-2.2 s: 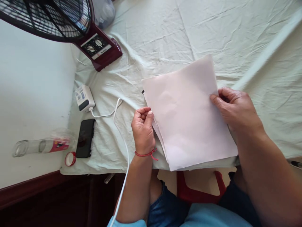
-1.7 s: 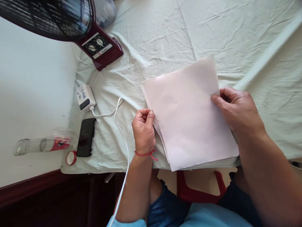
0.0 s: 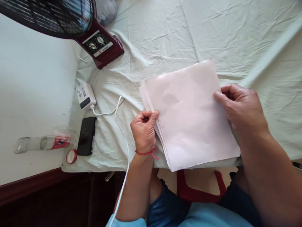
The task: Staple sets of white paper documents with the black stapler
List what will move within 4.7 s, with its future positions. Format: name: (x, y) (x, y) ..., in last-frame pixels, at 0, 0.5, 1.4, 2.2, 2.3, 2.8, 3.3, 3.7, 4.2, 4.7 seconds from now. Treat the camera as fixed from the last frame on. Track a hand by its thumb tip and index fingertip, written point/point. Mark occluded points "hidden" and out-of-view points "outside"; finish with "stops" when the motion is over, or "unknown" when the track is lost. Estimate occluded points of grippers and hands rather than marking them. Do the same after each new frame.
stack of white paper sheets: (190, 116) (190, 114) (192, 115) (191, 116) (191, 116) (196, 114) (192, 116) stops
right hand: (215, 96)/(214, 97) (214, 96)/(213, 97) (216, 95)/(215, 98) (213, 97)/(214, 99) (213, 97)/(215, 99) (231, 87)/(232, 87) (217, 93)/(218, 96) (216, 94)/(216, 93) (211, 98)/(211, 95) (215, 95)/(214, 97)

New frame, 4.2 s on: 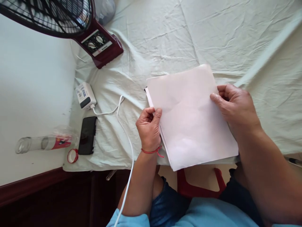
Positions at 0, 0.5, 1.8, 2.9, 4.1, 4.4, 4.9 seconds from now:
stack of white paper sheets: (192, 117) (192, 115) (192, 115) (191, 116) (185, 114) stops
left hand: (162, 107)/(157, 111) (158, 108)/(158, 109) (161, 108)/(158, 108) (161, 111)/(157, 110) (153, 108)/(151, 110) stops
right hand: (210, 96)/(210, 93) (214, 93)/(214, 95) (211, 92)/(212, 96) (215, 90)/(217, 81) unknown

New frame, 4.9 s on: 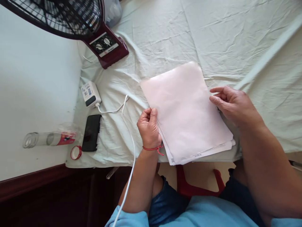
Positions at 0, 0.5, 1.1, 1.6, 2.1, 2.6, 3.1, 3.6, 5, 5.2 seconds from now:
stack of white paper sheets: (186, 113) (187, 114) (187, 115) (190, 117) (194, 120) (198, 127) (188, 113) (184, 103) (191, 84) (194, 92)
left hand: (157, 107)/(154, 109) (158, 107)/(155, 108) (159, 108)/(155, 107) (163, 111)/(158, 109) (167, 118)/(164, 116) (172, 129)/(169, 125) (155, 118)/(152, 115) (146, 106)/(145, 104) (157, 111)/(144, 99) (157, 117)/(149, 105)
right hand: (209, 98)/(208, 93) (212, 96)/(211, 96) (210, 98)/(210, 92) (209, 95)/(213, 80) (212, 93)/(212, 84) (217, 89)/(222, 71) (206, 99)/(201, 95) (203, 103)/(198, 97) (231, 92)/(242, 93) (231, 101)/(242, 94)

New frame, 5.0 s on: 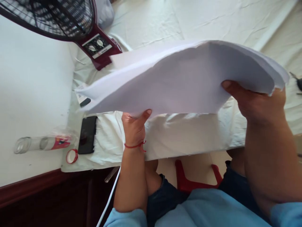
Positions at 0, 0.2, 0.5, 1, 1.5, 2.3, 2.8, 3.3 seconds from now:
stack of white paper sheets: (184, 81) (188, 88) (190, 85) (189, 103) (191, 87) (202, 135) (206, 121) (204, 118)
left hand: (153, 109)/(140, 98) (154, 115)/(145, 104) (155, 116)/(147, 106) (150, 120)/(148, 108) (156, 116)/(152, 108) (172, 139)/(174, 138) (163, 112)/(161, 114) (160, 107)/(158, 106)
right hand: (221, 87)/(231, 88) (221, 95)/(230, 87) (212, 96)/(220, 87) (219, 97)/(223, 90) (213, 94)/(216, 87) (221, 111)/(207, 107) (219, 100)/(216, 105) (218, 95)/(219, 101)

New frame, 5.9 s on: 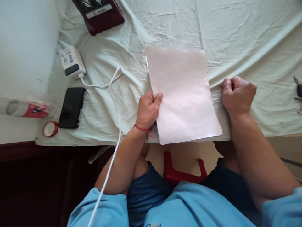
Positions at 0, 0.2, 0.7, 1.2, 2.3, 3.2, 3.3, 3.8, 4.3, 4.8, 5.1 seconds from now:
stack of white paper sheets: (183, 96) (185, 98) (184, 93) (171, 104) (158, 110) (181, 110) (184, 110) (186, 106) (185, 103) (185, 101) (187, 101)
left hand: (163, 92)/(163, 97) (166, 92)/(167, 96) (164, 91)/(164, 91) (154, 106)/(151, 112) (136, 112)/(128, 123) (154, 118)/(155, 123) (158, 119)/(157, 128) (157, 118)/(158, 125) (158, 117)/(156, 117) (163, 116)/(155, 123) (161, 115)/(153, 128)
right hand: (203, 82)/(208, 91) (212, 85)/(218, 95) (229, 79)/(232, 89) (232, 81)/(234, 89) (224, 81)/(221, 87) (191, 77)/(191, 88) (193, 74)/(197, 87) (202, 70)/(209, 80) (198, 73)/(197, 79) (199, 70)/(196, 80) (198, 70)/(194, 71)

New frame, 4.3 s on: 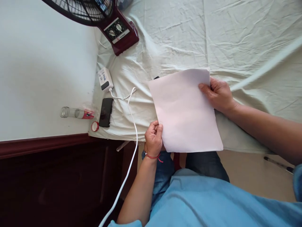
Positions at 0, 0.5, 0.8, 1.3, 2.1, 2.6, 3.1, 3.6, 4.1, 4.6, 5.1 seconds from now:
left hand: (162, 124)/(162, 123) (165, 124)/(161, 128) (164, 123)/(159, 132) (161, 122)/(158, 129) (157, 122)/(152, 123) (161, 122)/(159, 123) (158, 122)/(156, 124) (159, 122)/(156, 123) (160, 122)/(159, 119) (162, 123)/(163, 125) (163, 123)/(158, 129)
right hand: (198, 85)/(199, 89) (197, 85)/(198, 91) (198, 84)/(197, 82) (198, 85)/(199, 88) (198, 85)/(198, 90) (198, 87)/(201, 90) (198, 85)/(204, 89) (201, 83)/(206, 91) (203, 82)/(202, 86) (201, 82)/(202, 86) (198, 85)/(209, 88)

